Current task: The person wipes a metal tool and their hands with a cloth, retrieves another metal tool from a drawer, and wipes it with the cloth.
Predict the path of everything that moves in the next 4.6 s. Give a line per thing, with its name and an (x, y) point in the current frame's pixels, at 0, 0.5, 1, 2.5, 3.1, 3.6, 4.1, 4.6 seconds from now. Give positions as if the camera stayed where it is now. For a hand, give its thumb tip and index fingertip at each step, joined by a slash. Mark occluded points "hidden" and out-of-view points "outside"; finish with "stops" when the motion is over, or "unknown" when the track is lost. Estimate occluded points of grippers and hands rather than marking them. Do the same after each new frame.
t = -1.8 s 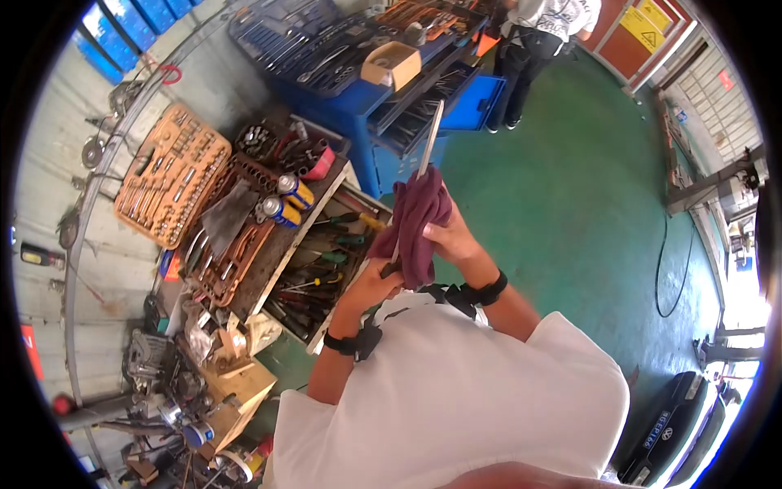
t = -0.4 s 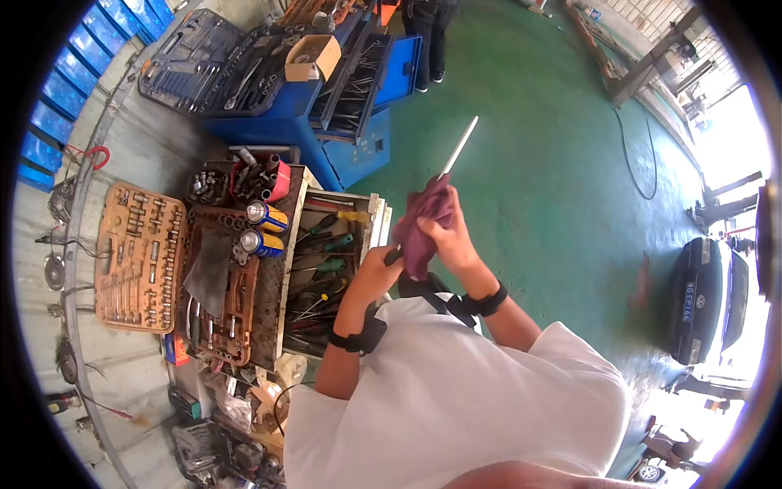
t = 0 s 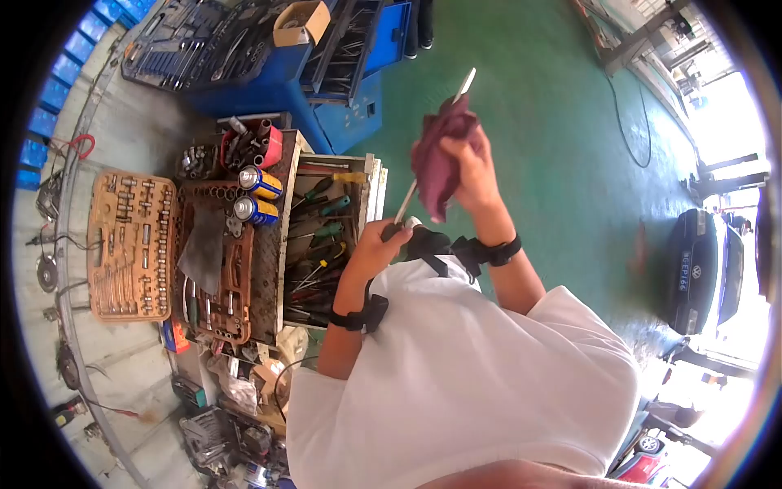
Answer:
maroon cloth: (441, 153) (369, 165) (344, 217) (401, 207) (391, 220) (355, 237) (356, 231) (359, 219)
long metal rod tool with short black grip: (430, 155) (375, 158) (330, 172) (336, 246) (320, 259) (331, 262) stops
left hand: (410, 231)/(406, 239) (375, 231)/(374, 233) (370, 245)/(345, 213) (332, 256)/(323, 263) (318, 270)/(316, 278) (335, 264)/(328, 272) stops
right hand: (440, 143)/(443, 117) (368, 146)/(372, 118) (338, 230)/(335, 183) (407, 218)/(392, 195) (404, 204)/(375, 199) (376, 221)/(335, 198) (343, 220)/(344, 199) (355, 212)/(351, 192)

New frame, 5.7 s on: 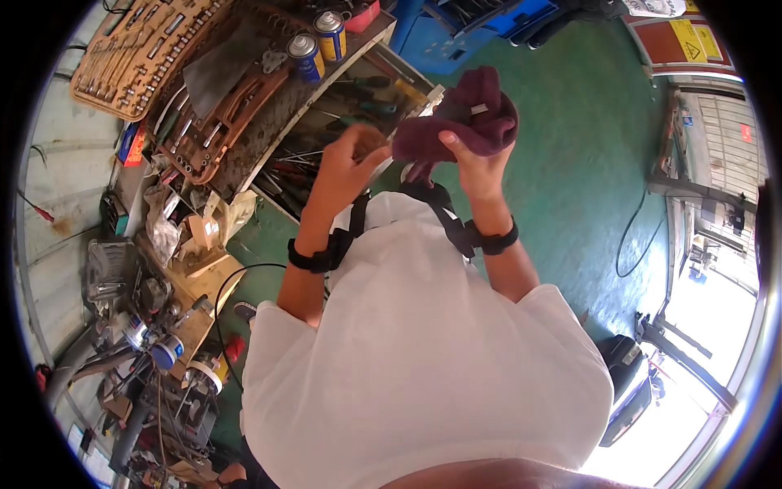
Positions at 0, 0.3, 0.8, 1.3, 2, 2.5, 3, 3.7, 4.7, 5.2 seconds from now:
maroon cloth: (462, 122) (469, 124) (477, 109) (465, 111) (448, 113) (461, 119) (458, 127) (464, 128) (444, 127) (433, 125)
long metal rod tool with short black grip: (391, 145) (393, 138) (400, 138) (394, 140) (385, 147) (394, 149) (392, 159) (416, 171) (377, 145) (370, 152)
left hand: (386, 148)/(377, 149) (370, 146)/(363, 139) (388, 151)/(386, 165) (386, 146)/(388, 147) (385, 161)/(379, 158) (386, 156)/(379, 148) (389, 166)/(387, 160) (412, 168)/(407, 192) (383, 152)/(377, 143) (373, 158)/(370, 152)
right hand: (436, 133)/(476, 93) (441, 143)/(489, 94) (460, 138)/(473, 86) (459, 136)/(464, 82) (450, 139)/(448, 86) (456, 131)/(455, 85) (470, 167)/(447, 95) (460, 150)/(455, 97) (438, 109)/(446, 96) (429, 124)/(429, 91)

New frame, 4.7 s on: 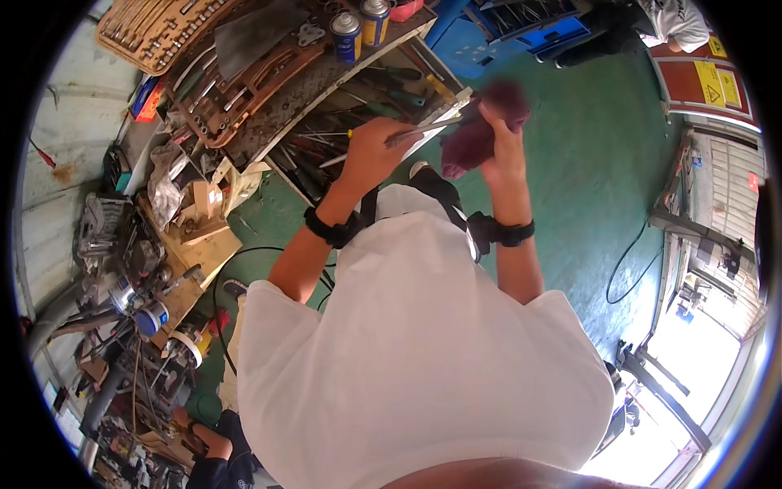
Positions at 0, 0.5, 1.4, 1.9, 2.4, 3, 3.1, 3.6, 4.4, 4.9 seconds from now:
maroon cloth: (484, 126) (479, 121) (448, 109) (470, 107) (425, 171) (450, 141) (443, 140) (406, 135) (421, 112) (359, 106)
long metal rod tool with short black grip: (415, 132) (410, 136) (385, 138) (348, 176) (352, 146) hidden hidden hidden hidden hidden
left hand: (420, 140)/(414, 130) (409, 144)/(406, 137) (386, 137)/(384, 156) (356, 181)/(350, 178) (356, 153)/(357, 145) (395, 127)/(393, 116) (388, 123)/(383, 109) (326, 128)/(313, 129) (357, 144)/(353, 151) (369, 164)/(352, 149)
right hand: (482, 107)/(489, 96) (477, 118)/(478, 88) (428, 99)/(449, 80) (461, 116)/(482, 93) (402, 162)/(402, 140) (431, 136)/(432, 135) (417, 136)/(418, 134) (374, 130)/(385, 126) (411, 102)/(413, 94) (375, 130)/(350, 120)

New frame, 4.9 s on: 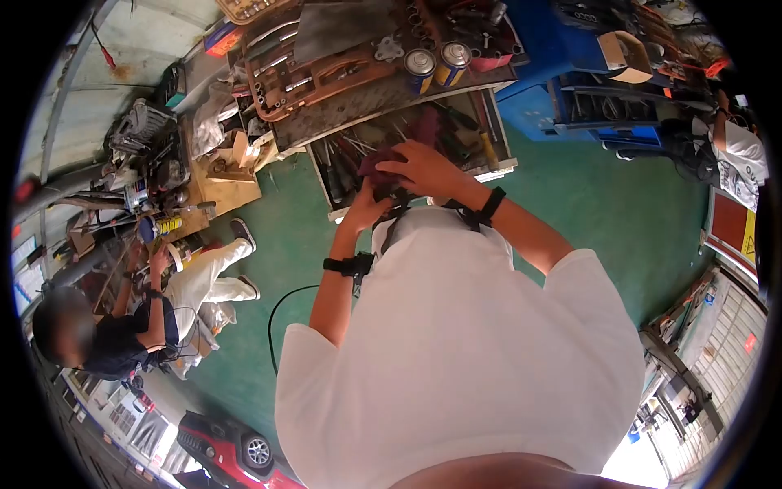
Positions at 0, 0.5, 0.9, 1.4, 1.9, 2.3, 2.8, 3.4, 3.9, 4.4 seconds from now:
maroon cloth: (397, 153) (400, 148) (402, 161) (439, 161) (435, 169) (420, 156) (437, 141) (390, 141) (400, 164) (441, 140)
long screwdriver with dark handle: (395, 193) (402, 181) (395, 179) (398, 178) (406, 182) (391, 174) (372, 144) (424, 133) (415, 140) (407, 146)
left hand: (389, 200)/(381, 179) (391, 186)/(380, 165) (393, 182)/(380, 158) (373, 196)/(363, 178) (374, 199)/(371, 178) (371, 190)/(362, 172) (369, 188)/(360, 169) (386, 159)/(393, 145) (382, 175)/(391, 144) (362, 164)/(346, 157)
right hand: (402, 180)/(383, 164) (406, 158)/(404, 140) (415, 176)/(405, 147) (458, 164)/(447, 152) (445, 177)/(437, 158) (437, 159)/(429, 143) (444, 147)/(451, 116) (390, 147)/(394, 136) (399, 176)/(397, 148) (438, 161)/(462, 125)

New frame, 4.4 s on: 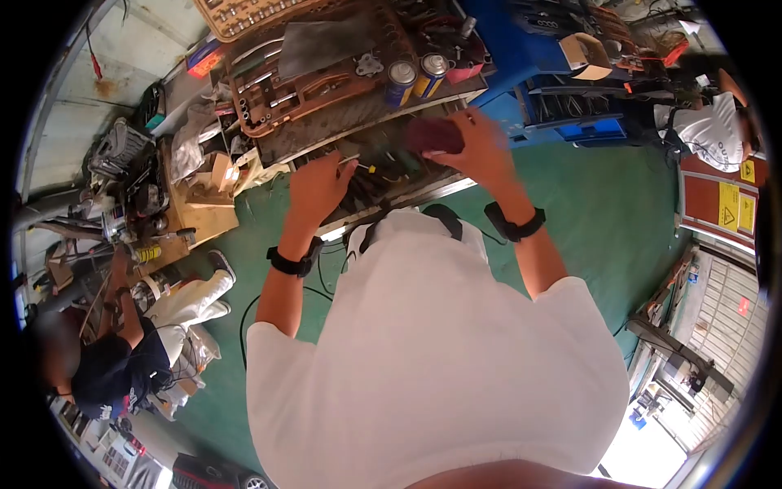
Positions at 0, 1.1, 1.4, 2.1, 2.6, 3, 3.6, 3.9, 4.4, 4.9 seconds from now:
maroon cloth: (433, 136) (425, 159) (475, 175) (446, 186) (434, 152) (488, 142) (455, 203) (466, 199) (463, 178) (469, 185)
long screwdriver with dark handle: (401, 144) (405, 165) (382, 183) (393, 200) (421, 153) (423, 170) (411, 183) (411, 182) (410, 169) (432, 115)
left hand: (357, 164)/(340, 160) (376, 181)/(375, 183) (361, 187)/(342, 192) (374, 202)/(357, 207) (409, 158)/(391, 168) (410, 176)/(392, 181) (406, 188)/(387, 180) (394, 184)/(375, 179) (385, 160)/(374, 115) (260, 127)/(319, 77)
right hand: (431, 155)/(450, 121) (426, 182)/(434, 129) (471, 194)/(472, 144) (442, 185)/(430, 144) (477, 112)/(440, 108) (517, 118)/(484, 109) (454, 184)/(425, 164) (468, 208)/(449, 185) (459, 185)/(455, 172) (484, 153)/(470, 149)

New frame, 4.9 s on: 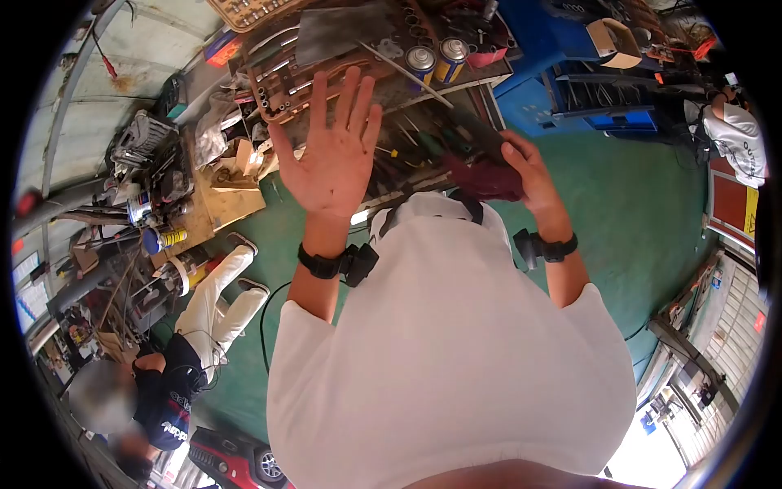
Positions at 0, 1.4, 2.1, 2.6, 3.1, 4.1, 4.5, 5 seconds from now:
maroon cloth: (486, 178) (451, 184) (480, 117) (483, 133) (473, 139) (475, 135) (566, 105) (558, 142)
long screwdriver with dark handle: (447, 104) (421, 108) (460, 109) (464, 134) (473, 121) (465, 131) (429, 153) (383, 181)
left hand: (266, 126)/(322, 72) (426, 139)/(425, 120) (444, 157)/(442, 132) (447, 168)/(446, 145) (438, 158)/(441, 132) (448, 165)/(449, 141) (411, 179)/(409, 161) (386, 168)/(390, 173)
right hand: (502, 146)/(488, 140) (442, 174)/(426, 161) (492, 129)/(492, 85) (464, 130)/(472, 115) (462, 132)/(468, 114) (463, 142)/(462, 126) (630, 96)/(625, 77) (583, 125)/(584, 112)

